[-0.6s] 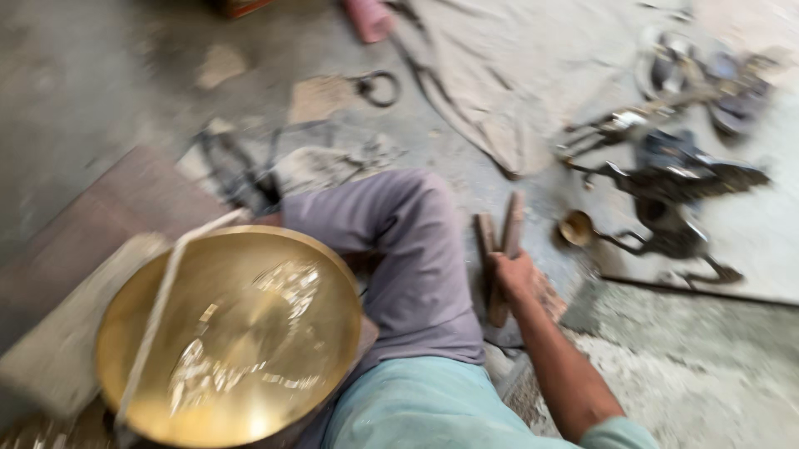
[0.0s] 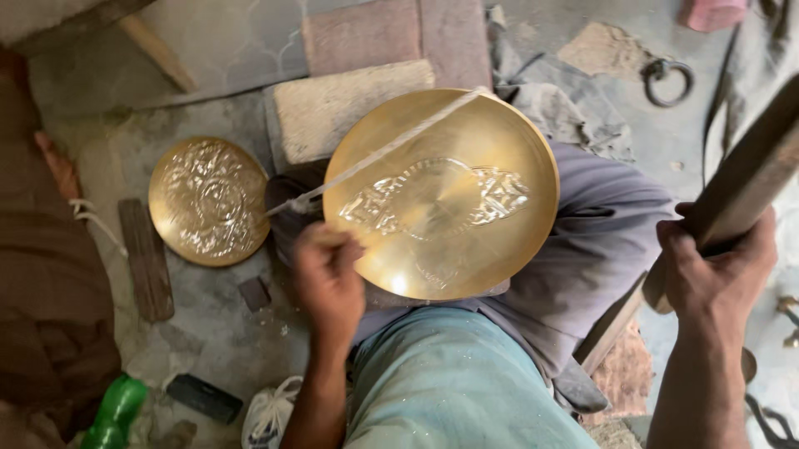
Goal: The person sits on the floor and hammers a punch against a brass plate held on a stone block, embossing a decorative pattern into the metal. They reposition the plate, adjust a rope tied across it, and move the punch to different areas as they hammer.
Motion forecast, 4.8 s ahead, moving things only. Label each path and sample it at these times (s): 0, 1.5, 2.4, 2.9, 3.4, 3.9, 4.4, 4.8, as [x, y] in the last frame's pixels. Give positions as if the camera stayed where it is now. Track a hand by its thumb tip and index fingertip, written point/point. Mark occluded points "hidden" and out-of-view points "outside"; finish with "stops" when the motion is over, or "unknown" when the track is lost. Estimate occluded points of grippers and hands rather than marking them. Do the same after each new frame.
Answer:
wooden beater stick: [737, 187] [502, 145] [537, 183] [524, 185] [523, 191] [521, 200] [509, 207] [529, 207]
small metal punch: [332, 238] [401, 223] [401, 229] [400, 233] [398, 240] [402, 243] [406, 246] [421, 228]
left hand: [353, 236]/[339, 228] [417, 230]/[402, 219] [415, 231]/[400, 221] [415, 232]/[397, 228] [412, 235]/[393, 226] [413, 241]/[397, 241] [421, 246]/[402, 249] [429, 243]/[416, 230]
right hand: [669, 221]/[710, 206] [530, 187]/[525, 135] [527, 185]/[499, 154] [511, 182]/[481, 158] [508, 190]/[474, 160] [493, 193]/[465, 160] [525, 210]/[489, 177] [543, 211]/[533, 167]

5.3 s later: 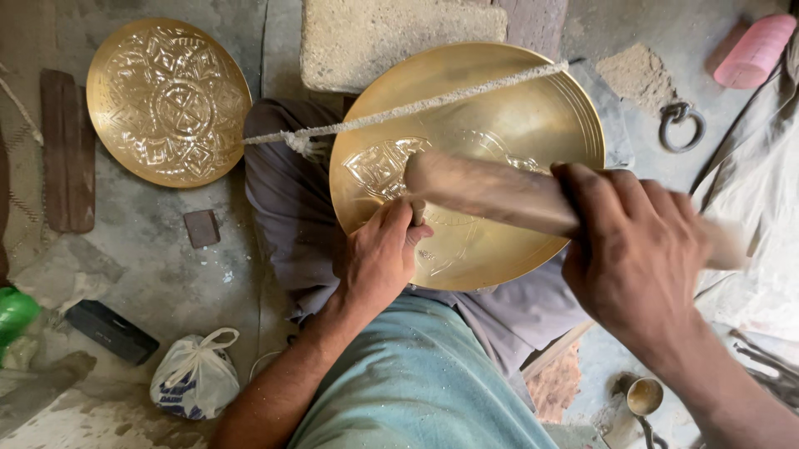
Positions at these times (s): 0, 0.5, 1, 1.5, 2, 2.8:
small metal punch: [417, 211] [412, 218] [409, 222] [406, 235] [401, 239] [413, 229]
left hand: [430, 228]/[415, 211] [427, 229]/[410, 218] [426, 230]/[407, 226] [424, 237]/[402, 233] [422, 240]/[400, 241] [429, 239]/[411, 219]
right hand: [587, 224]/[571, 167] [575, 220]/[548, 165] [567, 200]/[538, 163] [550, 196]/[525, 161] [542, 204]/[522, 164] [566, 197]/[552, 173]

